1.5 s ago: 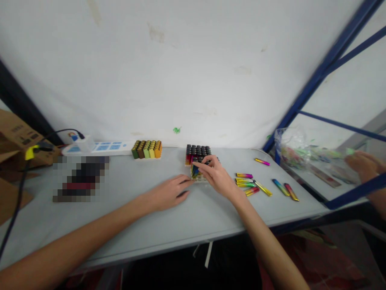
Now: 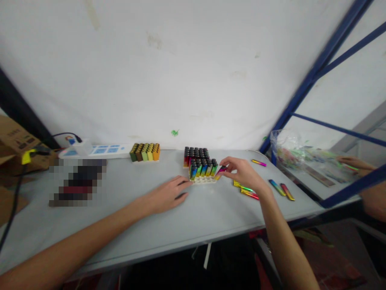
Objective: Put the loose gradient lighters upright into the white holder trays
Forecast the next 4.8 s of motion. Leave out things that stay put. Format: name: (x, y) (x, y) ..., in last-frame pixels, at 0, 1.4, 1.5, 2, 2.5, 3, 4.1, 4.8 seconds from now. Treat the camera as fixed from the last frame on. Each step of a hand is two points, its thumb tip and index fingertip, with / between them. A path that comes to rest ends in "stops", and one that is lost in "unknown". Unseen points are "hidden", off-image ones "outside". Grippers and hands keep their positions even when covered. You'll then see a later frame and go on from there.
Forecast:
magenta-yellow gradient lighter: (221, 172) (199, 172) stops
magenta-yellow gradient lighter: (259, 163) (259, 163) (256, 161) (244, 164) (221, 170) (208, 171) (204, 172) (204, 172)
right hand: (221, 174)/(220, 168) (248, 160)/(244, 155) (256, 162)/(252, 157) (243, 167)/(241, 164) (222, 172)/(222, 165) (211, 174)/(210, 167) (217, 166)/(214, 162) (256, 200)/(258, 182)

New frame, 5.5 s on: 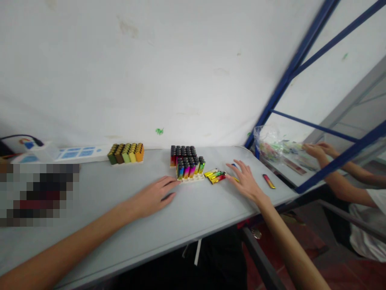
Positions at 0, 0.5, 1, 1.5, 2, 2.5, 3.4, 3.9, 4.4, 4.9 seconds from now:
red-gold gradient lighter: (269, 181) (240, 174) (225, 171) (197, 170) stops
red-yellow gradient lighter: (218, 179) (210, 184) stops
green-yellow gradient lighter: (215, 176) (206, 179) stops
gold gradient lighter: (212, 172) (208, 175) (208, 175) (208, 175) (208, 175) (208, 175) (211, 170) (217, 171) (199, 172) (201, 172)
right hand: (229, 177)/(228, 165) (237, 176)/(237, 169) (225, 171)/(224, 167) (200, 169)/(202, 163) (199, 168)/(199, 166) (215, 166)/(212, 164) (218, 176)/(220, 174) (216, 165)/(216, 163) (204, 167)/(203, 164) (206, 167)/(205, 167)

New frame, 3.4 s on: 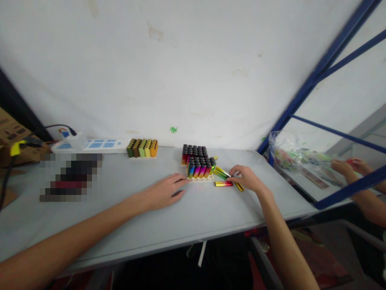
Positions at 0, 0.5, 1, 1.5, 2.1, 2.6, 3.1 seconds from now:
gold gradient lighter: (222, 172) (229, 172) (211, 171) stops
right hand: (227, 179)/(230, 177) (227, 167)/(227, 165) (215, 168)/(213, 165) (217, 168)/(216, 168) (211, 166)/(221, 170) (212, 167)/(221, 172) (210, 168)/(216, 173)

